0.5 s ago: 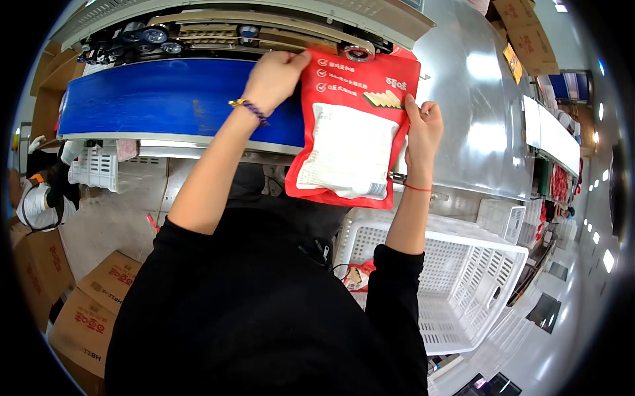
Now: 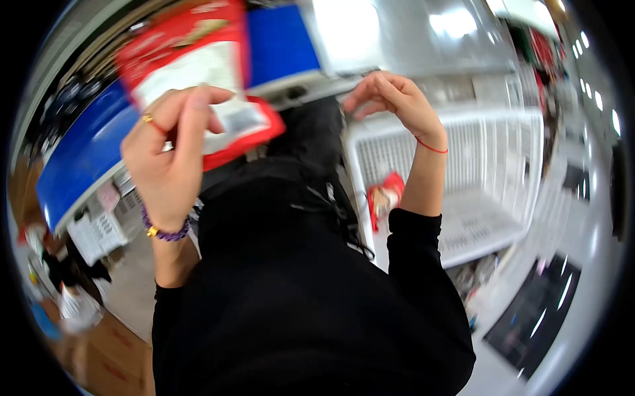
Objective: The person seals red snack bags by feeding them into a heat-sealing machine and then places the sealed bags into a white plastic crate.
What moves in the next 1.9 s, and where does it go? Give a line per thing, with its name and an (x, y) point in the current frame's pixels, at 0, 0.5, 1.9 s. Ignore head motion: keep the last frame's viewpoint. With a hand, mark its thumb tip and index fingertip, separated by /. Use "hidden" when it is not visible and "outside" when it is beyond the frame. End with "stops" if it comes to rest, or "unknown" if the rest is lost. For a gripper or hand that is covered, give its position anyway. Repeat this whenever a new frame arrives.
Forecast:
red snack bag: (384, 199) (389, 194) (342, 66)
left hand: (200, 89)/(214, 91) (333, 102)/(334, 105) (295, 69)/(306, 56)
right hand: (375, 75)/(360, 89) (367, 201)/(370, 205) (414, 85)/(410, 69)

